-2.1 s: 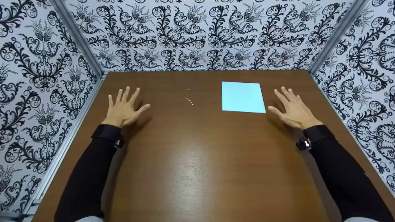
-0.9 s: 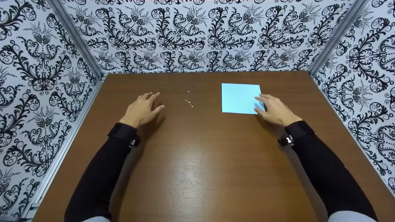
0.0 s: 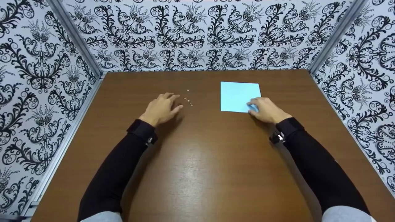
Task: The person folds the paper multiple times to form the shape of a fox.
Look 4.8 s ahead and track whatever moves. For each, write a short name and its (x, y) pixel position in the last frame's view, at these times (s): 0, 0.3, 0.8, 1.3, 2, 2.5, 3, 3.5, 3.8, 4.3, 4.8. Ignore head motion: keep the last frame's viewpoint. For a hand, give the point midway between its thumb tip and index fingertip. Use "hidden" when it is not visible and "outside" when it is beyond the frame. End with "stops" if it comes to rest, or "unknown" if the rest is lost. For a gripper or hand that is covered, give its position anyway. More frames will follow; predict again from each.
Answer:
light blue origami paper: (241, 97) (238, 98) (228, 104) (220, 109) (213, 114) (211, 117) (210, 118) stops
left hand: (182, 102) (188, 105) (199, 109) (205, 113) (207, 117) (206, 119) stops
right hand: (249, 109) (247, 110) (237, 116) (229, 121) (219, 129) (214, 133) (212, 135) (212, 135) (214, 136) (215, 138) (217, 140)

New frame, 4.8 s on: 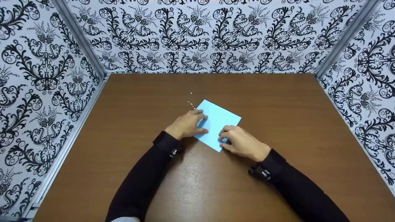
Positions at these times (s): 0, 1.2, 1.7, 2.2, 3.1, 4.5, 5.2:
left hand: (208, 126) (208, 107) (207, 108) (207, 108) (211, 106) (210, 101) (210, 112)

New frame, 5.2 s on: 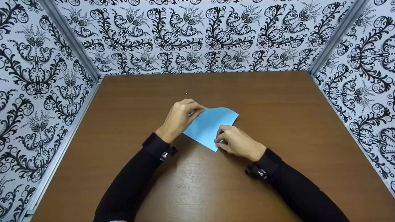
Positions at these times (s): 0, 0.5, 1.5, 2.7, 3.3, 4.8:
left hand: (205, 112) (208, 129) (209, 142) (211, 146) (210, 148) (213, 150)

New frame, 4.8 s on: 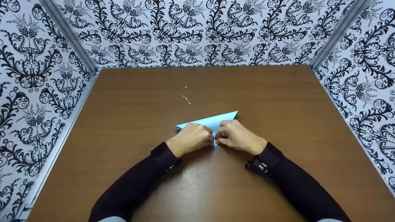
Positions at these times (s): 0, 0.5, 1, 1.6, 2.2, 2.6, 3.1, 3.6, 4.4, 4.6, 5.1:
right hand: (217, 143) (216, 143) (216, 144) (217, 144) (217, 144) (216, 141) (213, 124) (207, 122) (205, 120) stops

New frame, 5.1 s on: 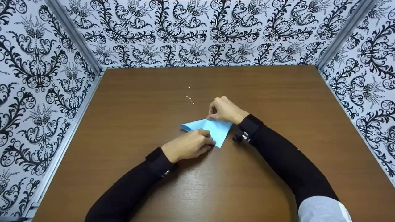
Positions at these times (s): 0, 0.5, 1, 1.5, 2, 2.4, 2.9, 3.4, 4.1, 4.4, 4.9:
right hand: (209, 119) (213, 117) (217, 117) (222, 115) (229, 114) (236, 113) (243, 112) (240, 109) (221, 136) stops

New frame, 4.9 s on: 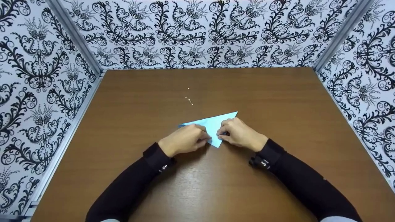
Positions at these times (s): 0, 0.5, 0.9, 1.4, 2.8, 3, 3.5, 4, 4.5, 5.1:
left hand: (210, 143) (209, 127) (208, 127) (205, 127) (186, 130) (181, 131) (171, 134) (171, 132) (184, 128) (201, 132)

